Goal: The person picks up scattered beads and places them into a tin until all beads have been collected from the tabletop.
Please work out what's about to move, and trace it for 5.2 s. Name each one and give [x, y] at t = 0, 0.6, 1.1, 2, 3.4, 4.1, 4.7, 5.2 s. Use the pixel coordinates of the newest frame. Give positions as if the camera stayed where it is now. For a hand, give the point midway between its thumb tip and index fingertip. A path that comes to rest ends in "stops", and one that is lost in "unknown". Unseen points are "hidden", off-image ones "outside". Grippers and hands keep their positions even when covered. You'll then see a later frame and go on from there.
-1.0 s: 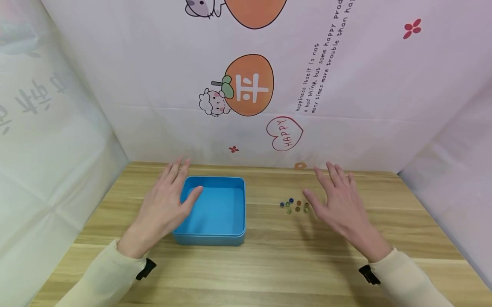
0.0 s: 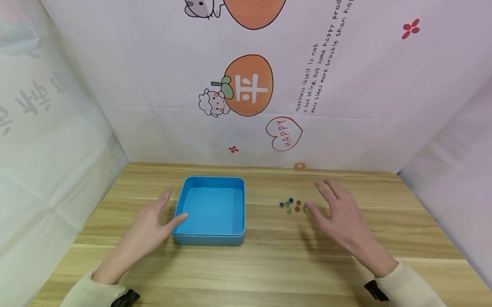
left hand: [184, 200] [186, 219] [188, 222] [194, 219] stops
right hand: [316, 193] [314, 200] [316, 203] [320, 202] [318, 202] stops

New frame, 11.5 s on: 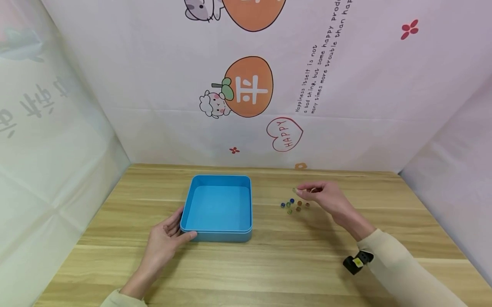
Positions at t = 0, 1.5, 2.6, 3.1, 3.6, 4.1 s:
pale green glass bead: [294, 189] [265, 172] [229, 172] [219, 182] [211, 188] [210, 193]
right hand: [301, 190] [272, 175] [237, 174] [225, 184] [220, 191] [218, 195]

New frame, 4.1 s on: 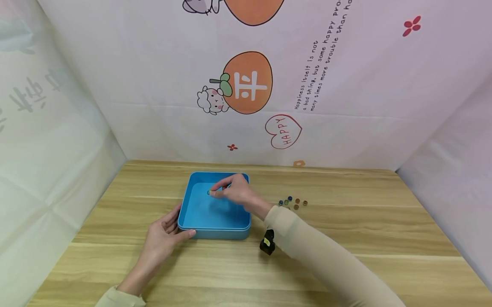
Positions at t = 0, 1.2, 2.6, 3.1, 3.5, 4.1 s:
pale green glass bead: [208, 193] [222, 210] [222, 210] [222, 210] hidden hidden
right hand: [215, 193] [222, 184] [297, 186] [315, 197] [321, 212] [322, 223]

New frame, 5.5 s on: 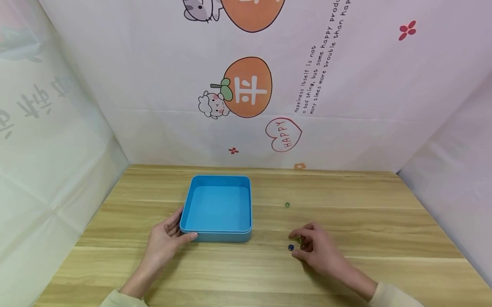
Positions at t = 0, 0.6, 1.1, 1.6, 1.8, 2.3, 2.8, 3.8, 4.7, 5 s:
blue glass bead: [291, 247] [290, 246] [299, 221] [305, 202] [305, 202] [305, 202] [305, 202] [321, 200] hidden hidden
dark blue glass bead: [297, 210] [297, 210] [297, 210] [297, 210] [297, 210] [297, 210] [297, 210] [314, 218] hidden hidden
yellow-green glass bead: [298, 240] [295, 244] [302, 224] [310, 201] [310, 201] [310, 201] [310, 201] hidden hidden hidden
amber glass bead: [303, 218] [303, 218] [303, 218] [303, 218] [303, 218] [303, 218] [303, 218] [301, 208] hidden hidden
right hand: [295, 246] [291, 249] [299, 222] [326, 237] [341, 261] [334, 240] [338, 230] [311, 203] [299, 197] [299, 197]

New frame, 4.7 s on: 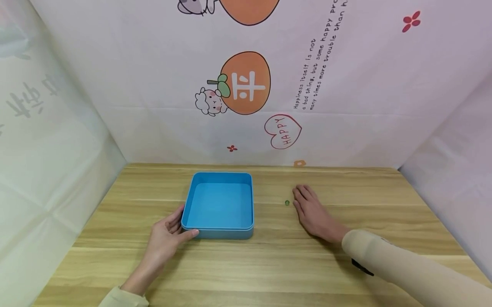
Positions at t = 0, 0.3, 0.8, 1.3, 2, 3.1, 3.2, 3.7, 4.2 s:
right hand: [299, 195] [299, 195] [299, 195] [300, 194] [302, 192] [326, 217] stops

